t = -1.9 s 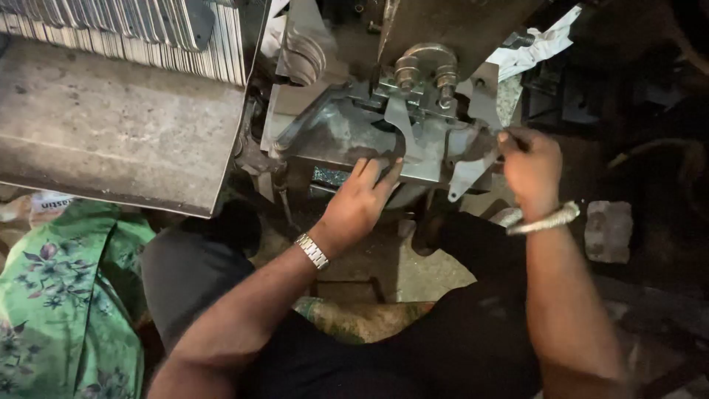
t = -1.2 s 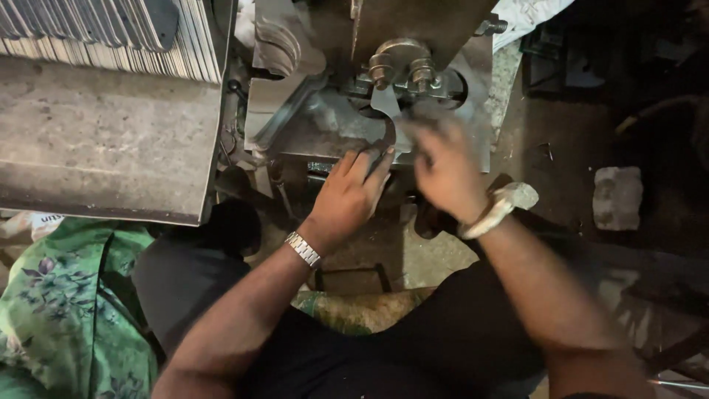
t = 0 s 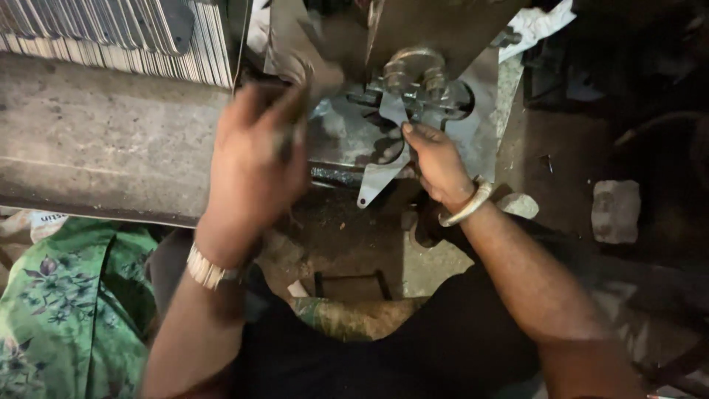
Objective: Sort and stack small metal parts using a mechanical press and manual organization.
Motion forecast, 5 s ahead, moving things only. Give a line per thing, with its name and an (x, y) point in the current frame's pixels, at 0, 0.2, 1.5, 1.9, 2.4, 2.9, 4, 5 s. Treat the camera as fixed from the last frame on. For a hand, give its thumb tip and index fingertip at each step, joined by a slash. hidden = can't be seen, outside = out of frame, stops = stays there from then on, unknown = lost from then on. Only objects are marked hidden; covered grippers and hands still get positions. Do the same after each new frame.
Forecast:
curved flat metal plate: (407, 150) (405, 149) (486, 98) (486, 98) (486, 98) (486, 98) hidden hidden
curved flat metal plate: (318, 75) (394, 168) (410, 142) (393, 173) (405, 138) (402, 148) (486, 97) (486, 97)
curved flat metal plate: hidden (327, 68) (327, 68) (327, 68) (314, 61) (391, 166) (408, 142) (406, 147)
left hand: (296, 128)/(300, 88) (355, 209)/(377, 175) (388, 188)/(397, 162) (368, 164)/(361, 119) (294, 103)/(292, 70) (357, 200)/(369, 173) (389, 180)/(395, 151) (295, 115)/(291, 85)
right hand: (405, 123)/(392, 133) (408, 125)/(398, 131) (417, 172)/(407, 135) (410, 181)/(407, 171) (403, 113)/(394, 130) (405, 126)/(398, 131) (457, 132)/(457, 115) (404, 124)/(396, 136)

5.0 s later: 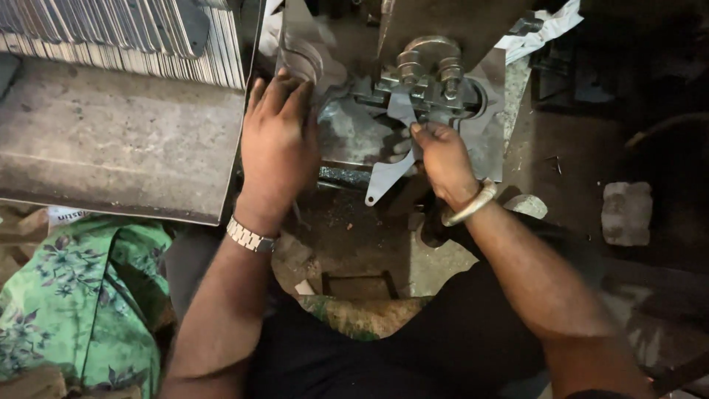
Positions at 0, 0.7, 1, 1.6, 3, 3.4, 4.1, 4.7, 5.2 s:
curved flat metal plate: (415, 147) (443, 160) (500, 131) (501, 100) (501, 100) (501, 100) hidden hidden hidden
curved flat metal plate: (331, 73) (415, 143) (423, 147) (425, 145) (416, 147) (468, 154) (490, 99) stops
curved flat metal plate: hidden (337, 73) (337, 73) (337, 73) (362, 102) (420, 135) (417, 136) (399, 182) (412, 146)
left hand: (310, 111)/(307, 82) (385, 189)/(397, 163) (396, 188)/(408, 156) (400, 186)/(410, 155) (336, 149)/(343, 117) (399, 180)/(404, 151) (397, 180)/(402, 149) (390, 187)/(388, 131) (315, 103)/(310, 78)
right hand: (414, 125)/(405, 136) (442, 148)/(438, 145) (517, 112)/(519, 111) (458, 146)/(454, 125) (414, 123)/(403, 132) (466, 146)/(471, 148) (496, 92)/(505, 84) (414, 187)/(410, 172) (410, 124)/(400, 133)

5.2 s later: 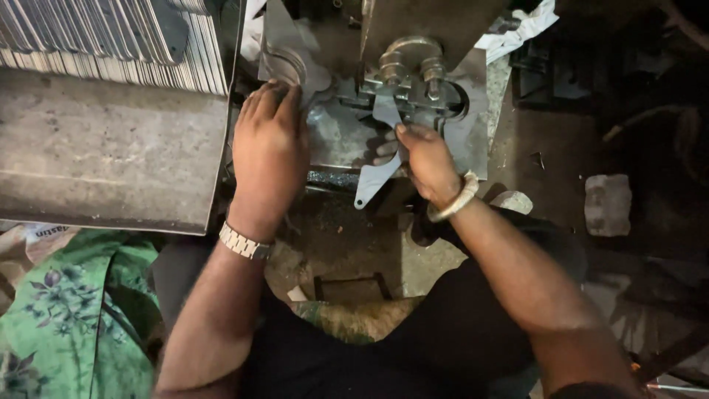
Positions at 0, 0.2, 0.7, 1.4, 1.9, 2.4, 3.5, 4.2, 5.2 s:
curved flat metal plate: (401, 150) (402, 146) (411, 153) (478, 106) (481, 100) (481, 100) (481, 100) hidden hidden
curved flat metal plate: (315, 78) (312, 74) (384, 150) (408, 137) (398, 139) (404, 160) (473, 149) (481, 97) (481, 97)
curved flat metal plate: hidden hidden (313, 76) (313, 76) (313, 76) (313, 76) (407, 147) (408, 137) (404, 150)
left hand: (300, 110)/(294, 84) (293, 107)/(294, 82) (354, 191)/(363, 169) (376, 186)/(394, 149) (384, 187)/(389, 161) (300, 119)/(290, 85) (377, 191)/(394, 161) (381, 184)/(397, 149) (295, 118)/(296, 85)
right hand: (398, 127)/(389, 137) (399, 124)/(389, 133) (410, 143)/(404, 142) (477, 92)/(489, 84) (397, 176)/(388, 141) (402, 141)/(394, 153) (472, 141)/(468, 138) (487, 107)/(495, 90) (401, 125)/(392, 136)

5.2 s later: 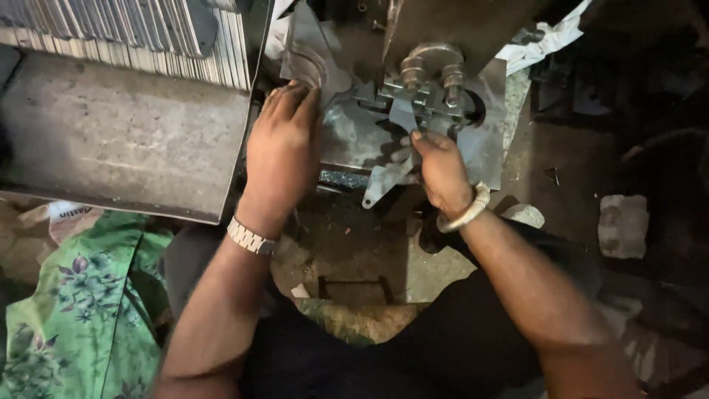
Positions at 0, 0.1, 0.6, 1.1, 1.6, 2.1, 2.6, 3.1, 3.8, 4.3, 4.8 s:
curved flat metal plate: (415, 155) (415, 152) (414, 155) (507, 131) (491, 109) (491, 109) (491, 109) (491, 109) hidden hidden hidden
curved flat metal plate: (336, 80) (333, 77) (389, 156) (418, 140) (415, 142) (410, 161) (408, 154) (411, 151) (493, 128) (491, 109) (491, 109)
curved flat metal plate: hidden hidden (333, 79) (333, 79) (333, 79) (333, 79) (333, 79) (326, 73) (412, 141) (415, 144) (389, 194)
left hand: (310, 118)/(313, 86) (314, 114)/(315, 87) (361, 199)/(380, 170) (386, 185)/(406, 156) (380, 191)/(404, 155) (397, 196)/(404, 171) (312, 125)/(305, 94) (295, 112)/(297, 84) (393, 186)/(401, 156) (388, 186)/(403, 156) (372, 185)/(376, 159)
right hand: (414, 130)/(404, 140) (415, 130)/(405, 141) (416, 137)/(410, 143) (515, 119)/(517, 118) (502, 102)/(527, 94) (413, 189)/(405, 159) (407, 129)/(398, 139) (411, 130)/(404, 138) (506, 115)/(506, 112) (486, 124)/(499, 111) (409, 198)/(407, 190)

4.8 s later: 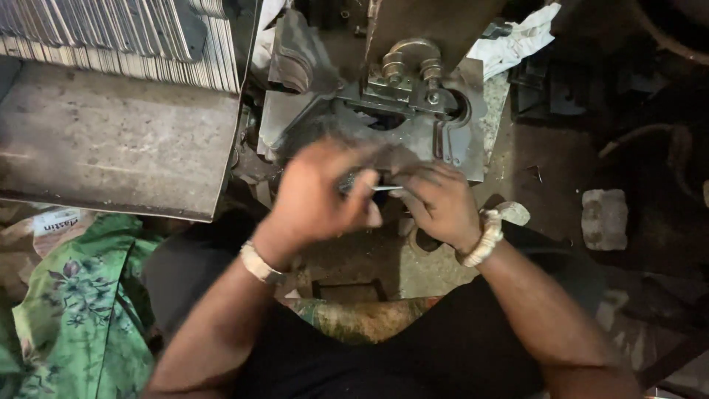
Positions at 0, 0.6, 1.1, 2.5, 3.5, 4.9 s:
curved flat metal plate: (382, 186) (405, 148) (407, 152) (482, 101) (482, 101) hidden
curved flat metal plate: (322, 80) (322, 78) (394, 157) (397, 139) (406, 145) (487, 95)
curved metal plate with printed side: hidden hidden (327, 75) (327, 75) (322, 62) (406, 137)
left hand: (365, 176)/(369, 151) (300, 104)/(300, 81) (363, 193)/(378, 167) (391, 184)/(394, 159) (304, 101)/(303, 81) (389, 178)/(396, 152)
right hand: (402, 191)/(400, 183) (405, 125)/(395, 133) (411, 139)/(406, 140) (407, 177)/(399, 150) (404, 125)/(398, 130) (416, 171)/(406, 136)

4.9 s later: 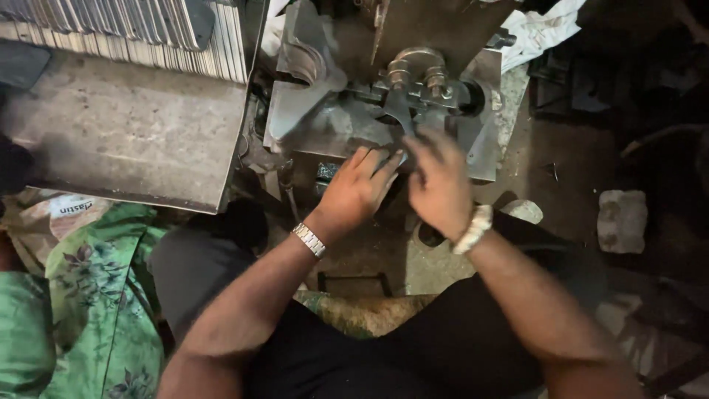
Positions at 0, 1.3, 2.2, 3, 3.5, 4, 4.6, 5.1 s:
curved metal plate with printed side: (408, 139) (414, 145) (513, 130) (497, 93) (497, 93) (497, 93) (497, 93) hidden
curved metal plate with printed side: (331, 78) (335, 75) (409, 137) (417, 140) (390, 163) (415, 145) (424, 156) (499, 104)
curved flat metal plate: hidden hidden (335, 72) (335, 72) (335, 72) (335, 72) (404, 144) (414, 135)
left hand: (390, 181)/(397, 154) (306, 115)/(306, 81) (387, 176)/(396, 147) (395, 179)/(404, 148) (350, 138)/(347, 102) (301, 111)/(306, 77) (376, 175)/(382, 152) (401, 173)/(405, 142)
right hand: (418, 174)/(408, 138) (412, 126)/(402, 132) (520, 116)/(514, 118) (483, 121)/(492, 103) (406, 175)/(405, 164) (413, 119)/(400, 127) (429, 140)/(425, 138) (508, 86)/(511, 80)

